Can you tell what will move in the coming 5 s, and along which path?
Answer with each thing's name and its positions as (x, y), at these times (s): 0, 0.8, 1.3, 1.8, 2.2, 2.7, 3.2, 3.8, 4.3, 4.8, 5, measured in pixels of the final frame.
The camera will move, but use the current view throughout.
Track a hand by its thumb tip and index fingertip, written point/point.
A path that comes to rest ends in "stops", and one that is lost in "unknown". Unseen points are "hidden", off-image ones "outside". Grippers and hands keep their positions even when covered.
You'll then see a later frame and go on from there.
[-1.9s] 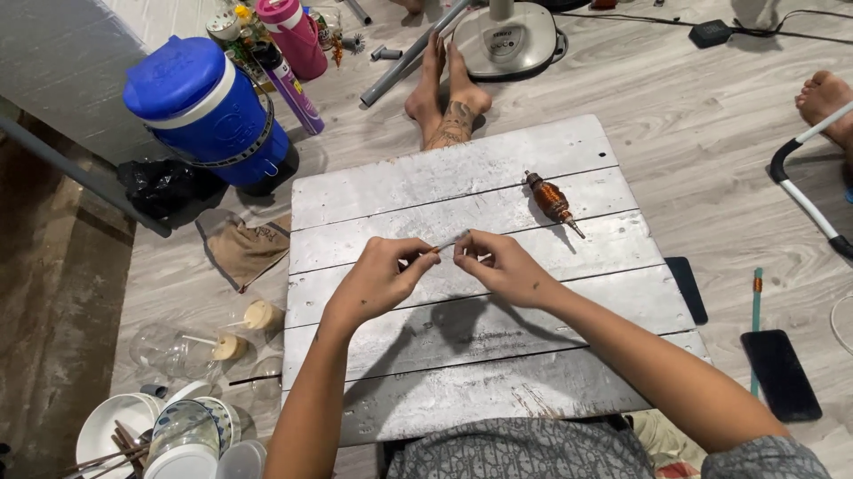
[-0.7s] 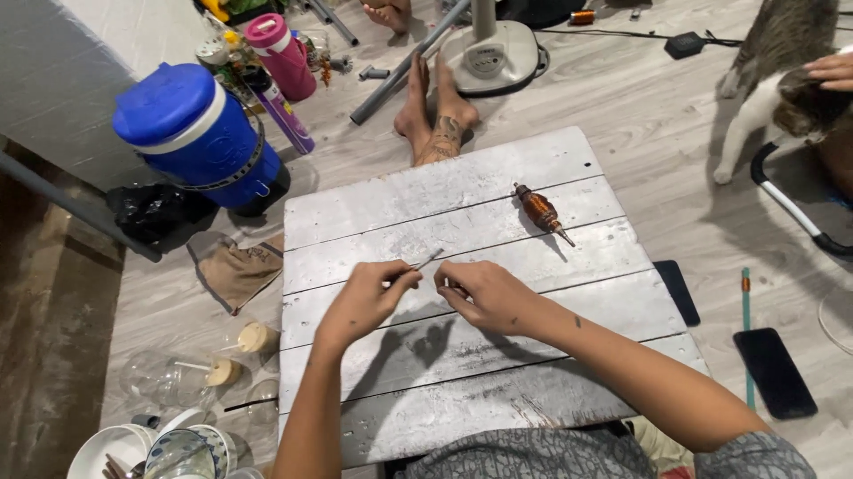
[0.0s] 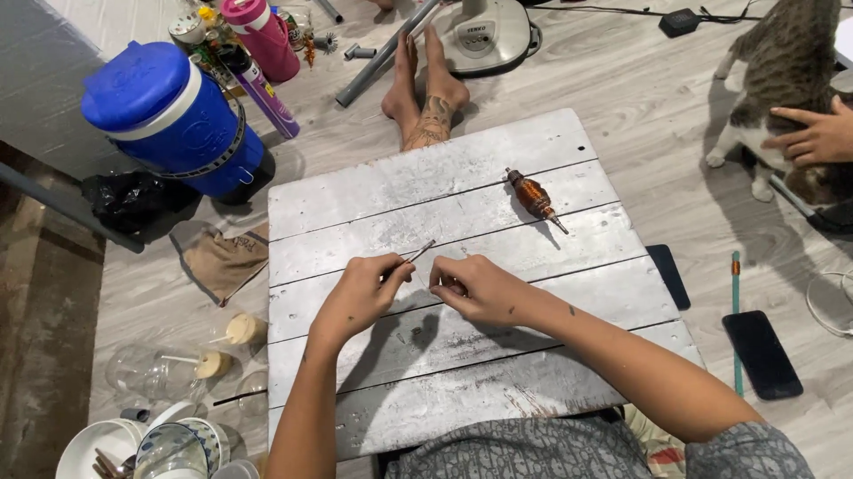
thin rod wound with copper wire: (411, 259) (420, 260) (443, 299) (414, 255) (447, 296) (422, 256) (423, 265) (431, 278) (435, 275) (410, 260) (420, 266)
left hand: (406, 267)/(409, 282) (412, 268)/(419, 282) (430, 302)/(440, 312) (406, 261)/(418, 270) (435, 296)/(444, 306) (417, 260)/(426, 270) (420, 273)/(425, 278) (429, 285)/(432, 295) (431, 278)/(434, 292) (410, 274)/(411, 275) (417, 279)/(422, 283)
right hand: (438, 290)/(439, 293) (440, 280)/(437, 282) (437, 266)/(441, 262) (438, 279)/(441, 280) (443, 262)/(445, 263) (448, 276)/(438, 270) (442, 286)/(442, 284) (440, 283)/(438, 282) (445, 279)/(440, 275) stops

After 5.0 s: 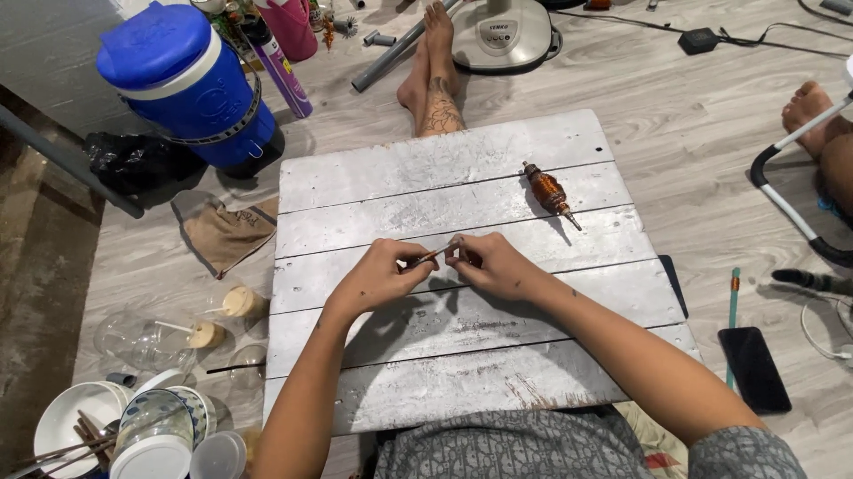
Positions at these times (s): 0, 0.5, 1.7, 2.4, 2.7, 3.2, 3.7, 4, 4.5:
thin rod wound with copper wire: (432, 254) (437, 249) (442, 255) (435, 245) (453, 286) (429, 236) (459, 276) (444, 259) (439, 246)
left hand: (429, 267)/(433, 271) (430, 259)/(434, 273) (431, 262)/(442, 271) (427, 252)/(434, 265) (438, 293)/(448, 303) (423, 244)/(432, 258) (449, 279)/(455, 292) (436, 262)/(441, 276) (434, 251)/(441, 263)
right hand: (451, 266)/(450, 260) (450, 261)/(450, 259) (456, 255)/(457, 251) (454, 258)/(455, 257) (457, 257)/(461, 259) (452, 257)/(455, 256) (461, 245)/(460, 245) (458, 258)/(452, 256) (457, 263)/(461, 264)

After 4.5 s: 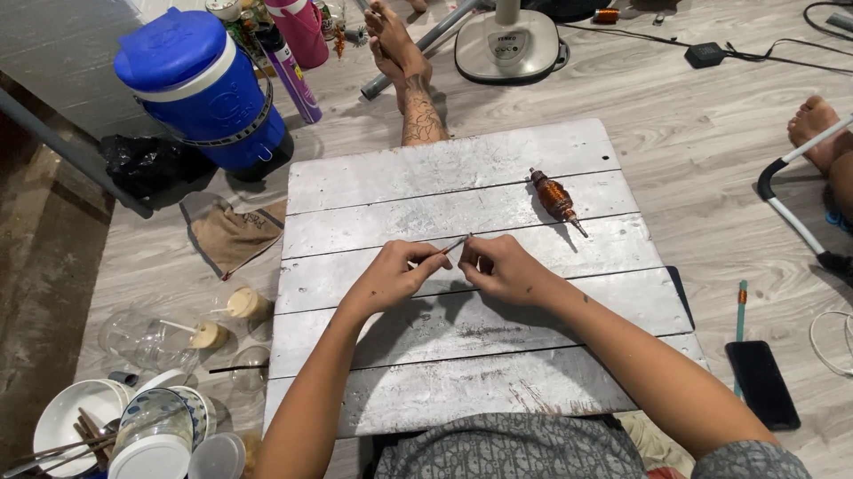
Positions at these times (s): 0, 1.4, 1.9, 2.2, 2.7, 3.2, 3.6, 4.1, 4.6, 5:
thin rod wound with copper wire: (445, 250) (457, 271) (442, 236) (464, 280) (448, 253) (441, 242) (462, 279) (443, 249) (460, 283) (451, 267)
left hand: (440, 255)/(446, 267) (457, 277)/(456, 281) (441, 246)/(446, 250) (458, 286)/(461, 290) (442, 261)/(448, 264) (436, 250)/(444, 254) (453, 282)/(458, 290) (438, 256)/(444, 265) (451, 289)/(460, 296) (446, 273)/(451, 282)
right hand: (462, 268)/(466, 269) (468, 249)/(461, 245) (464, 262)/(464, 257) (467, 251)/(471, 251) (465, 266)/(464, 264) (461, 270)/(463, 269) (465, 254)/(466, 255) (462, 273)/(463, 267) (466, 255)/(464, 254) (462, 268)/(463, 265)

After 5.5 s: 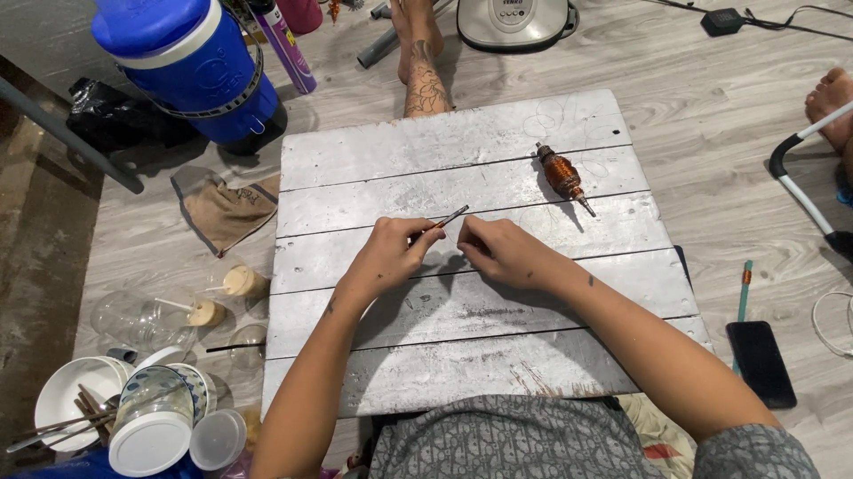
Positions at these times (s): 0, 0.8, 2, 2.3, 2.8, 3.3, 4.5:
thin rod wound with copper wire: (440, 225) (464, 259) (456, 251) (464, 260) (447, 231) (441, 219) (461, 267)
left hand: (436, 233)/(442, 240) (455, 266)/(462, 266) (450, 256)/(462, 258) (455, 264)/(460, 271) (440, 237)/(448, 243) (438, 228)/(449, 228) (448, 271)/(456, 281)
right hand: (465, 254)/(466, 251) (467, 238)/(466, 241) (469, 236)/(469, 238) (474, 229)/(475, 234) (467, 249)/(467, 246) (462, 250)/(461, 246) (469, 232)/(469, 232)

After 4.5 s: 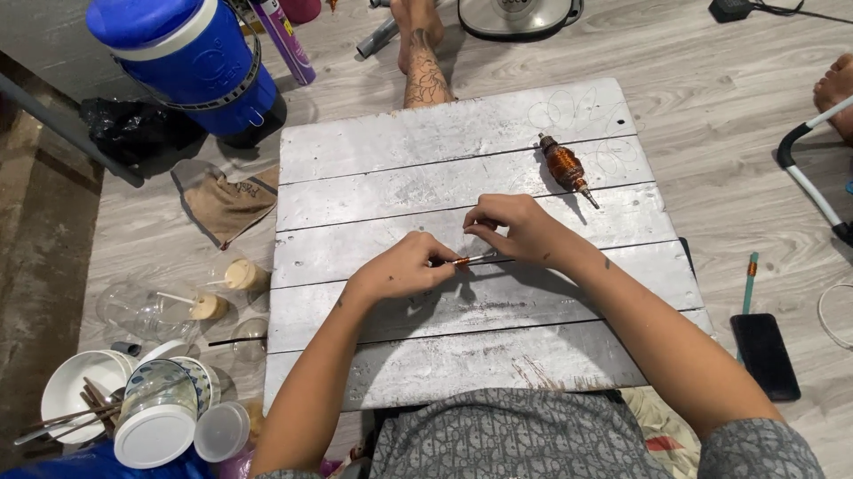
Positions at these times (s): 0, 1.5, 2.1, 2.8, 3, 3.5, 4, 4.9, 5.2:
thin rod wound with copper wire: (462, 262) (442, 224) (465, 266) (443, 219) (456, 243) (450, 240) (463, 267) (468, 277) (443, 224)
left hand: (449, 267)/(458, 277) (429, 239)/(440, 237) (451, 274)/(461, 276) (432, 232)/(440, 239) (445, 255)/(452, 259) (448, 252)/(448, 265) (445, 274)/(457, 281) (455, 280)/(462, 288) (436, 235)/(439, 252)
right hand: (471, 227)/(470, 227) (465, 252)/(464, 249) (474, 229)/(473, 227) (466, 240)/(465, 236) (470, 239)/(466, 235) (462, 251)/(456, 248) (466, 241)/(464, 239) (469, 232)/(467, 232) (466, 250)/(465, 247)

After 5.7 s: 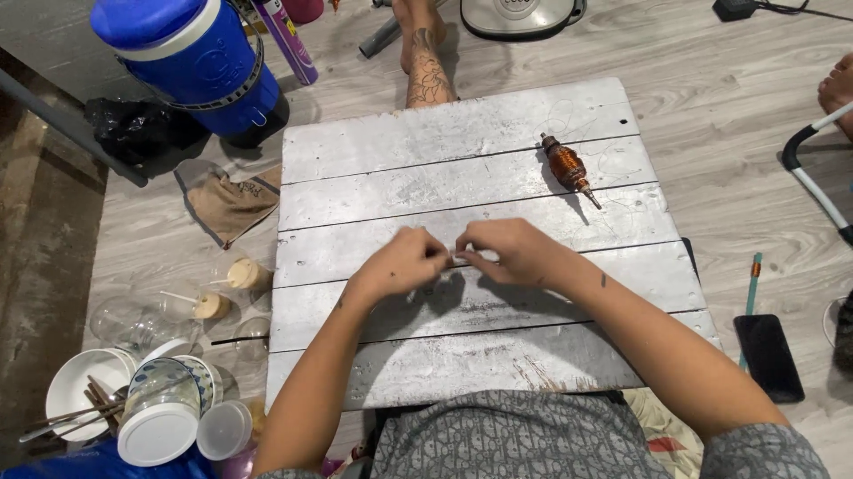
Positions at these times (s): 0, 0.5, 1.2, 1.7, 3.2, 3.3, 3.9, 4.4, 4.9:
thin rod wound with copper wire: (452, 254) (448, 254) (450, 246) (440, 215) (447, 223) (446, 227) (454, 249) (442, 227) (443, 218)
left hand: (442, 267)/(445, 280) (435, 273)/(440, 285) (439, 253)/(449, 266) (432, 224)/(436, 246) (433, 236)/(452, 242) (432, 234)/(453, 245) (445, 253)/(449, 273) (434, 236)/(445, 254) (433, 227)/(442, 242)
right hand: (466, 252)/(463, 251) (468, 250)/(466, 251) (462, 254)/(456, 252) (462, 256)/(453, 257) (475, 224)/(463, 229) (470, 225)/(457, 232) (467, 245)/(463, 246) (469, 234)/(470, 237) (467, 251)/(464, 251)

